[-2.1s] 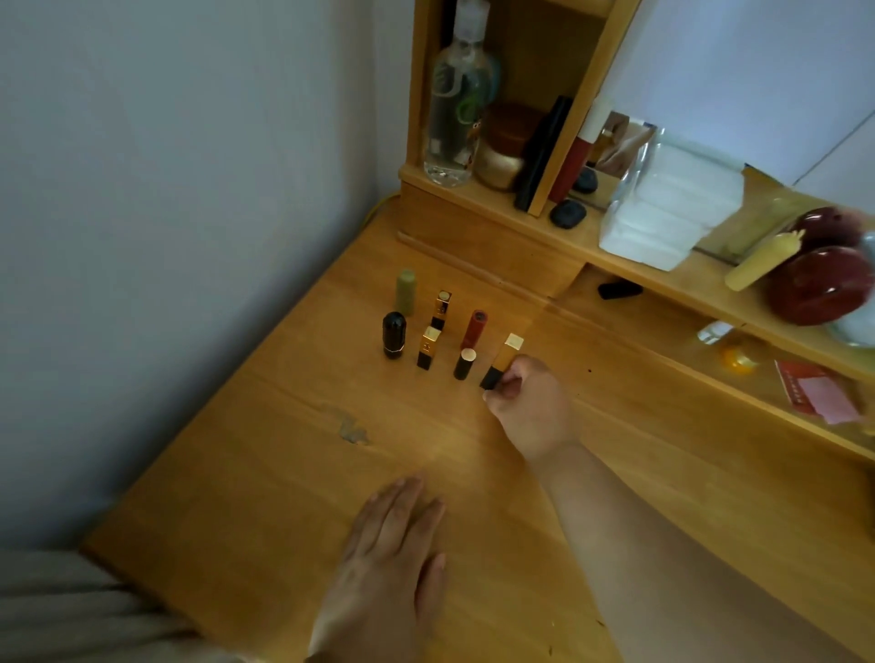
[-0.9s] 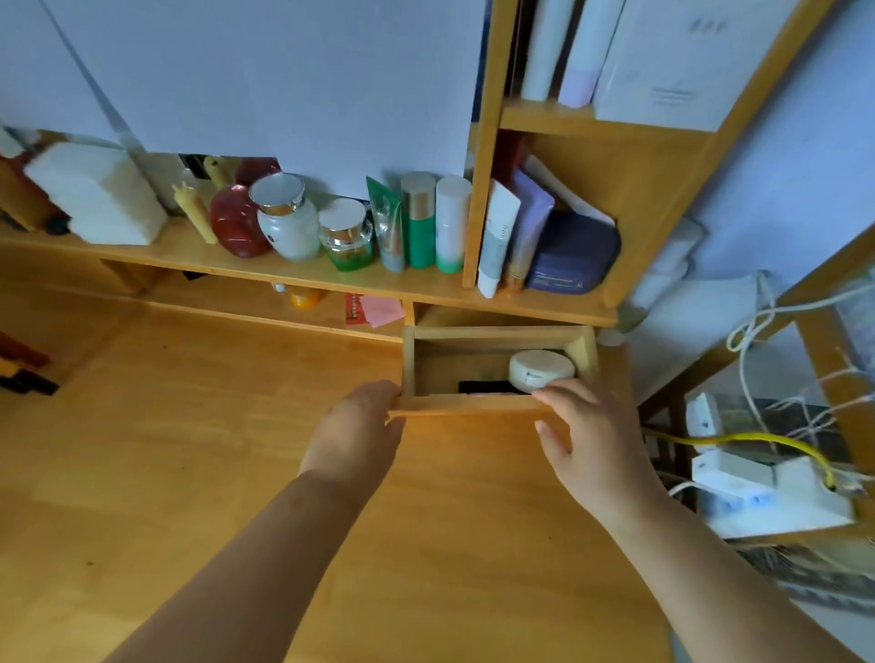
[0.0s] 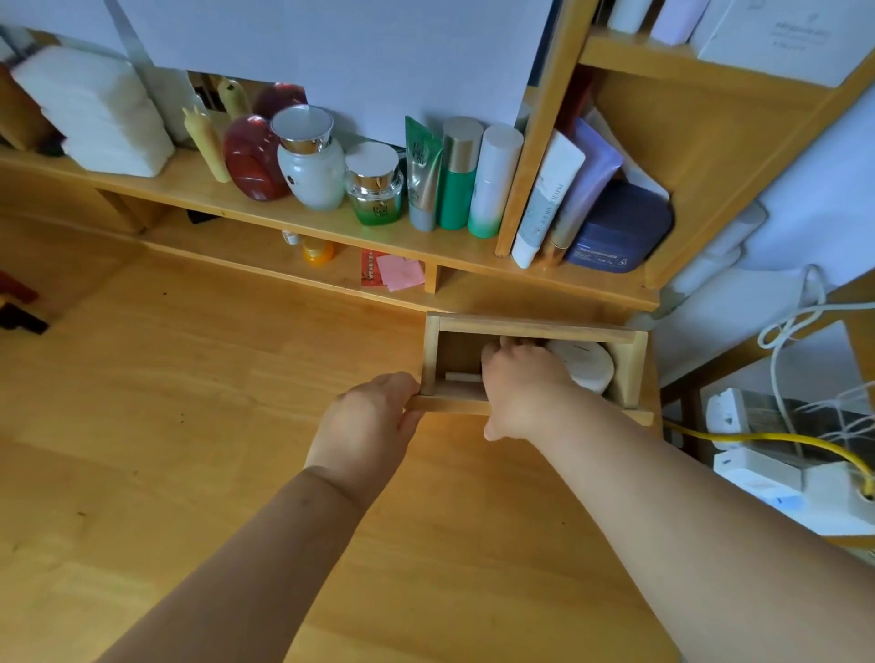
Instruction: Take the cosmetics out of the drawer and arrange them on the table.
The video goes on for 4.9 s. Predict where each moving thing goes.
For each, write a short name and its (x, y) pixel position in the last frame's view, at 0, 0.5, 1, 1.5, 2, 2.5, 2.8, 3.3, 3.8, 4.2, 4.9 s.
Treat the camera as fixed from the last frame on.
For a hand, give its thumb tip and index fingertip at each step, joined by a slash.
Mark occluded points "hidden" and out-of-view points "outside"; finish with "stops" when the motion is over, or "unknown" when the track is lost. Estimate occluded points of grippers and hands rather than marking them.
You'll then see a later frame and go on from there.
small wooden drawer: (530, 369) (537, 365) (531, 350) (528, 349) (524, 353) (531, 353) (515, 351) (574, 356) stops
round white compact: (581, 365) (581, 365) (581, 365) (564, 351) (564, 349) (573, 351) (597, 341) (329, 431) (63, 398) (80, 338) (81, 339)
left hand: (416, 409)/(414, 397) (420, 394)/(418, 386) (424, 372)/(423, 364) (423, 371)/(424, 366) (424, 370)/(424, 363) (429, 368)/(429, 362) (430, 370)/(435, 343) (309, 446)/(318, 430) (7, 461)/(22, 437) outside/(18, 451) (264, 434)/(269, 376)
right hand: (493, 421)/(491, 355) (483, 418)/(478, 362) (502, 379)/(496, 348) (528, 391)/(545, 323) (512, 411)/(527, 362) (575, 375)/(566, 364) (606, 359)/(643, 315) (346, 449)/(361, 394) (49, 444)/(115, 355) (79, 376)/(115, 302) (451, 383)/(457, 359)

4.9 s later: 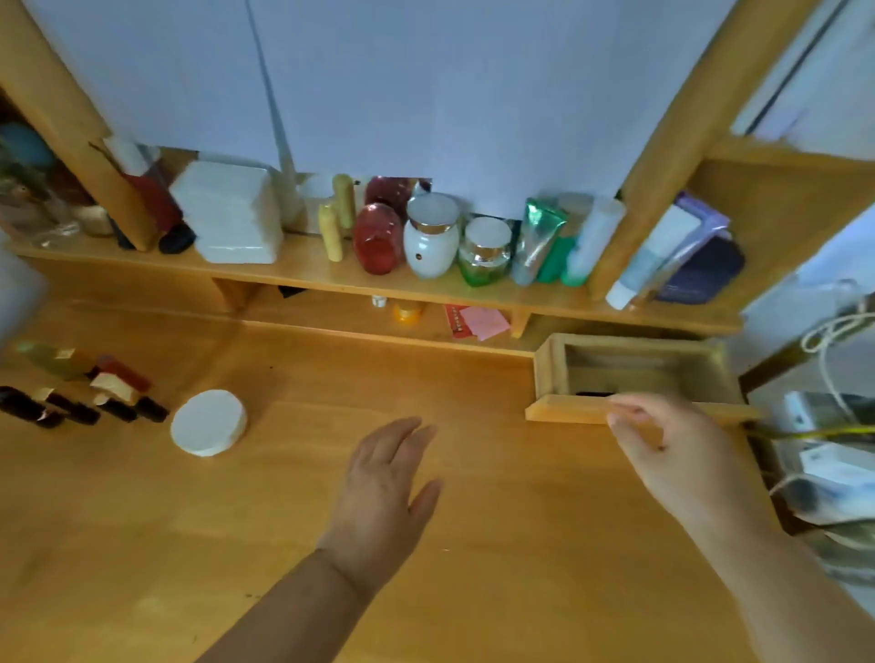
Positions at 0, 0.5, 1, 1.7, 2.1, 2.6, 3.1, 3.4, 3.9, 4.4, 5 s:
small wooden drawer: (640, 380) (583, 398) (590, 404) (614, 395) (614, 393) (618, 384) (618, 381) (629, 379) stops
white makeup pen with checkered end: hidden (640, 414) (640, 414) (624, 412) (605, 412) (611, 411) (691, 384) (715, 413) (546, 497) (268, 479) (250, 449)
white makeup pen with checkered end: hidden (640, 411) (640, 411) (621, 409) (600, 409) (603, 408) (684, 379) (708, 414) (544, 494) (336, 491) (317, 457)
left hand: (433, 489)/(428, 434) (566, 426)/(558, 418) (569, 449)/(563, 438) (572, 440)/(563, 437) (571, 433)/(562, 431) (568, 427)/(559, 424) (568, 417)/(561, 412) (567, 433)/(552, 379) (544, 548)/(548, 550) (275, 527)/(274, 511) (274, 485)/(250, 502)
right hand: (610, 421)/(606, 399) (703, 448)/(687, 428) (656, 416)/(646, 385) (648, 399)/(636, 413) (622, 395)/(627, 407) (623, 394)/(605, 400) (683, 387)/(668, 384) (716, 400)/(672, 390) (535, 503)/(526, 502) (316, 494)/(335, 456) (304, 454)/(309, 450)

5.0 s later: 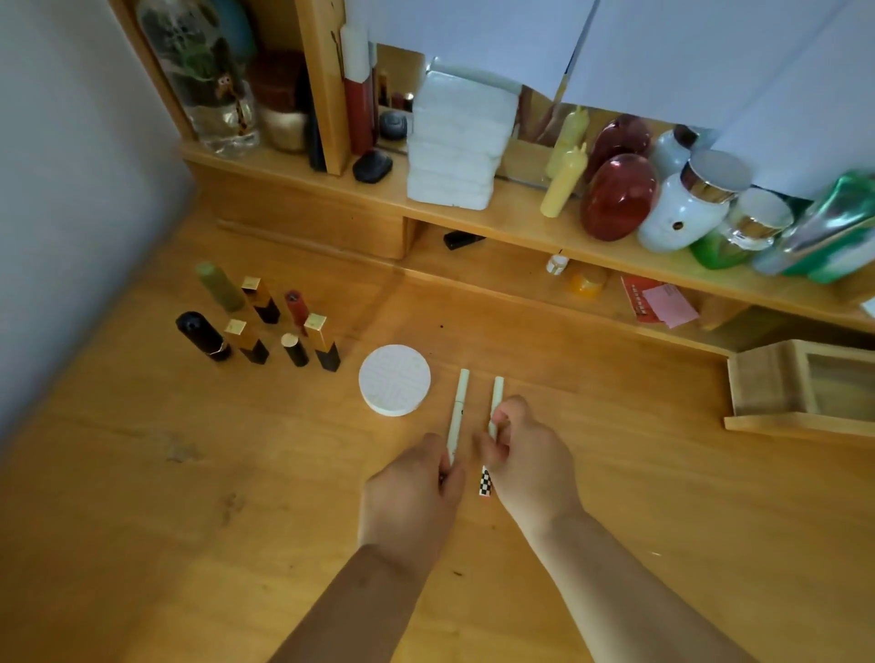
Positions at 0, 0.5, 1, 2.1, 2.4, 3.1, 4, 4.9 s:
small wooden drawer: (809, 391) (809, 391) (809, 391) (804, 418) (817, 422) (820, 404) (828, 393) (828, 393)
black makeup pen: outside outside outside outside outside outside (747, 524) (558, 451)
left hand: (463, 460)/(442, 475) (461, 466)/(444, 471) (482, 518)/(488, 522) (796, 468)/(791, 445) (790, 477)/(789, 454) (809, 443)/(792, 423) (628, 575)/(602, 548) (552, 599)/(534, 565)
right hand: (483, 429)/(493, 426) (483, 448)/(493, 447) (632, 487)/(628, 484) outside outside/(833, 417) outside/(863, 420) (695, 514)/(694, 491) (543, 447)/(569, 382)

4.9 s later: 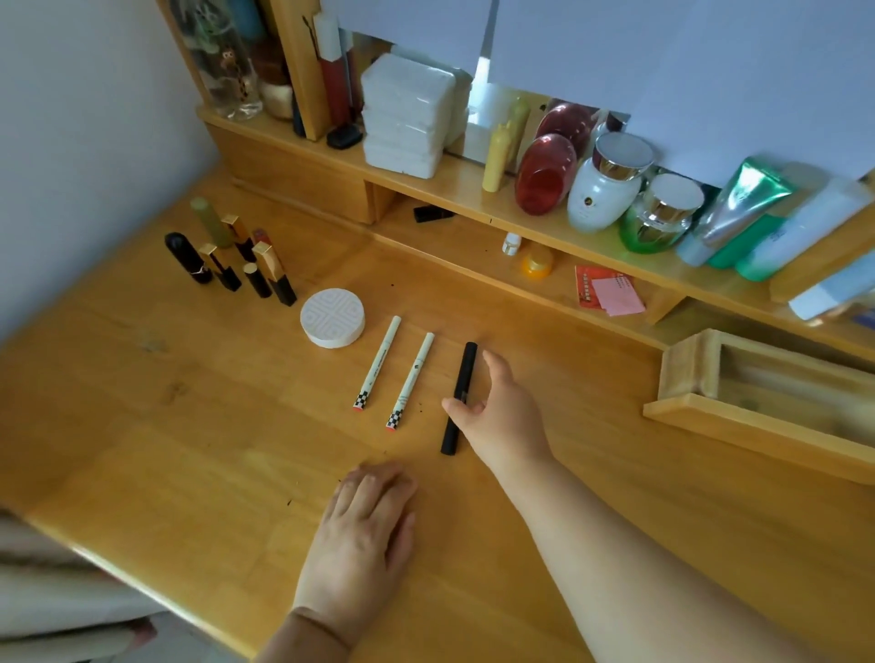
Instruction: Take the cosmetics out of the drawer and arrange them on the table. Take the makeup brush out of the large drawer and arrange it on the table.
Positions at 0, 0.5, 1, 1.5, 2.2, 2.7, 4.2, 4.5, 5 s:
small wooden drawer: (774, 403) (774, 403) (762, 405) (751, 377) (764, 350) stops
left hand: (412, 513)/(413, 490) (599, 474)/(603, 432) (681, 409)/(689, 395) (676, 341)/(673, 338) (618, 497)/(636, 478) (370, 623)/(399, 587) outside/(315, 614) outside outside
right hand: (447, 392)/(489, 343) (849, 524)/(848, 523) outside outside (808, 556)/(801, 547) outside outside outside outside

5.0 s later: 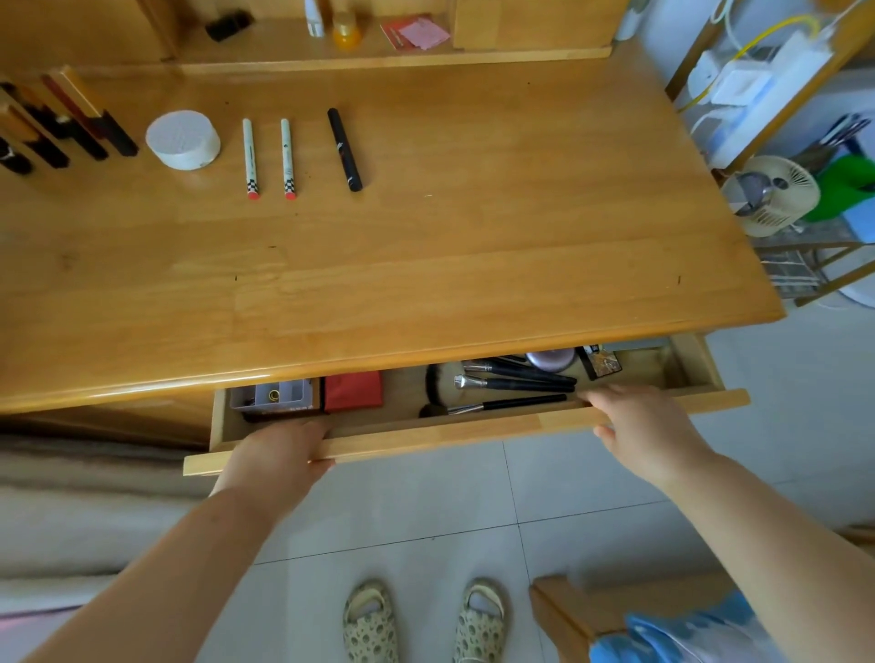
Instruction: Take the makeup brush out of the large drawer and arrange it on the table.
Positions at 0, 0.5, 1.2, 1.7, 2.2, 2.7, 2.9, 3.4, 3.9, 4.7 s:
large wooden drawer: (468, 405) (475, 437) (483, 448) (475, 455) (484, 454) stops
thin black eyeshadow brush: (517, 372) (517, 372) (517, 372) (517, 372) (481, 420) (476, 427) (473, 427) (501, 433) (358, 354) (114, 298)
thin black eyeshadow brush: (520, 366) (520, 366) (520, 366) (520, 366) (476, 413) (471, 420) (467, 420) (495, 426) (368, 325) (155, 279)
left hand: (337, 448)/(335, 429) (339, 514)/(336, 498) (331, 541)/(341, 506) (377, 544)/(368, 527) (343, 501)/(333, 525) (340, 502)/(331, 526) (339, 502)/(332, 526) (340, 505)/(331, 528) (309, 425)/(313, 408) (111, 264)/(95, 235)
right hand: (590, 419)/(576, 379) (599, 475)/(579, 432) (604, 512)/(583, 469) (587, 525)/(584, 480) (505, 423)/(499, 417) (524, 435)/(506, 421) (522, 428)/(501, 419) (527, 434)/(513, 431) (357, 374)/(376, 393) (133, 297)/(151, 235)

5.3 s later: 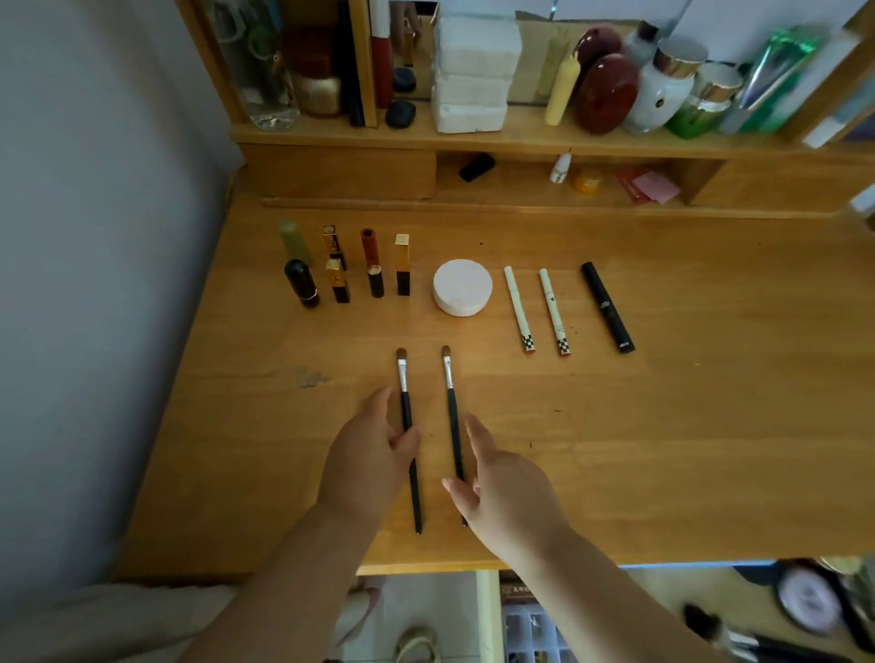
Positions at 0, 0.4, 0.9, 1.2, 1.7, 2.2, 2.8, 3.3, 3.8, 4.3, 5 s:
large fluffy powder brush: (804, 662) (804, 662) (779, 654) (760, 642) (804, 659) (550, 482) (503, 432) stops
fan makeup brush: (772, 649) (772, 649) (772, 649) (772, 649) (772, 649) hidden hidden (769, 654) (769, 645) (633, 484) (560, 440)
left hand: (421, 416)/(391, 371) (565, 637)/(575, 598) outside outside outside outside/(562, 660) outside/(563, 661) outside/(558, 657) outside/(556, 652) outside/(565, 657) outside/(585, 662)
right hand: (443, 466)/(468, 398) (647, 615)/(650, 614) outside/(786, 648) (779, 653)/(756, 621) outside (535, 475)/(551, 483) (522, 439)/(537, 423) (760, 655)/(744, 637) (774, 654)/(769, 643) (622, 486)/(630, 482) (585, 448)/(597, 448)

